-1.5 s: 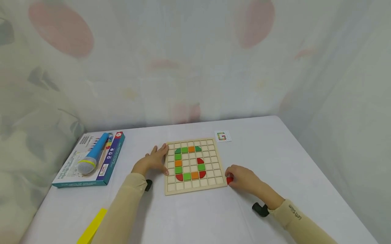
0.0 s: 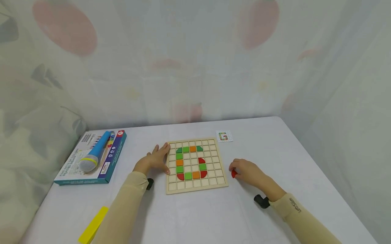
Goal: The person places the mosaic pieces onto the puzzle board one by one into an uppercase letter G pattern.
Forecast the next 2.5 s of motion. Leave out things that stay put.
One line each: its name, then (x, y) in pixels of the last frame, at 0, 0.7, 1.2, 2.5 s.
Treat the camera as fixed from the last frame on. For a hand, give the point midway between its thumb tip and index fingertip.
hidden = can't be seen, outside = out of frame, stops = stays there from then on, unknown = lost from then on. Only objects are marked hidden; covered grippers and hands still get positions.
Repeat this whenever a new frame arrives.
red quarter-circle mosaic piece: (234, 174) (230, 172) (201, 160) (194, 161)
right hand: (229, 176) (226, 175) (198, 163) (188, 163)

